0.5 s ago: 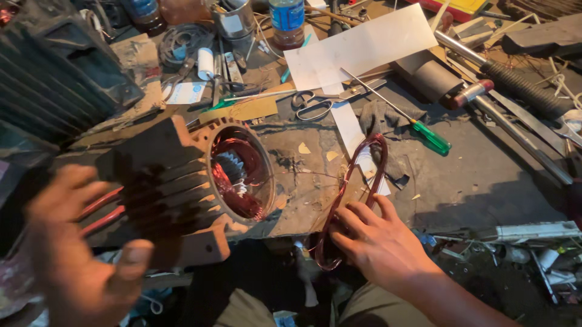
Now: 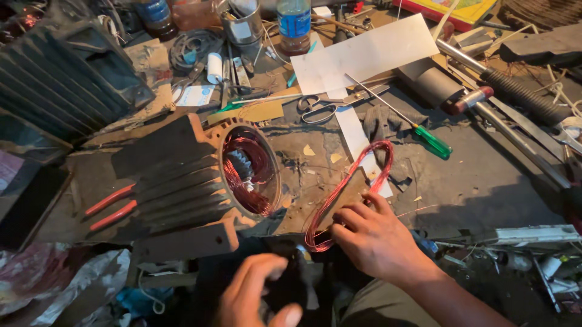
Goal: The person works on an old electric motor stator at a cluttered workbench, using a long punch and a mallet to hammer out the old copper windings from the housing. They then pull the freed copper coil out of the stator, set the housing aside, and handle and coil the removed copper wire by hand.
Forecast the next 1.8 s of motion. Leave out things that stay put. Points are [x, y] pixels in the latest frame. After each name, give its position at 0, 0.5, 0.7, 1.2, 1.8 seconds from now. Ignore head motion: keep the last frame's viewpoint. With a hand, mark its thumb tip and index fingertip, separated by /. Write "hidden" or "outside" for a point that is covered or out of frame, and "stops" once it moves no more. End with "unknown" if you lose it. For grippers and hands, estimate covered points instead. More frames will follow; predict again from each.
copper wire coil: [350, 193] [358, 220] [340, 238] [321, 222] [306, 221]
left hand: [299, 297]/[284, 254] [288, 226]/[308, 246] [274, 216]/[298, 239] [231, 178]/[259, 208] [224, 163]/[241, 193]
right hand: [341, 243]/[338, 231] [333, 276]/[331, 252] [316, 277]/[326, 264] [338, 268]/[351, 256] [302, 268]/[291, 252]

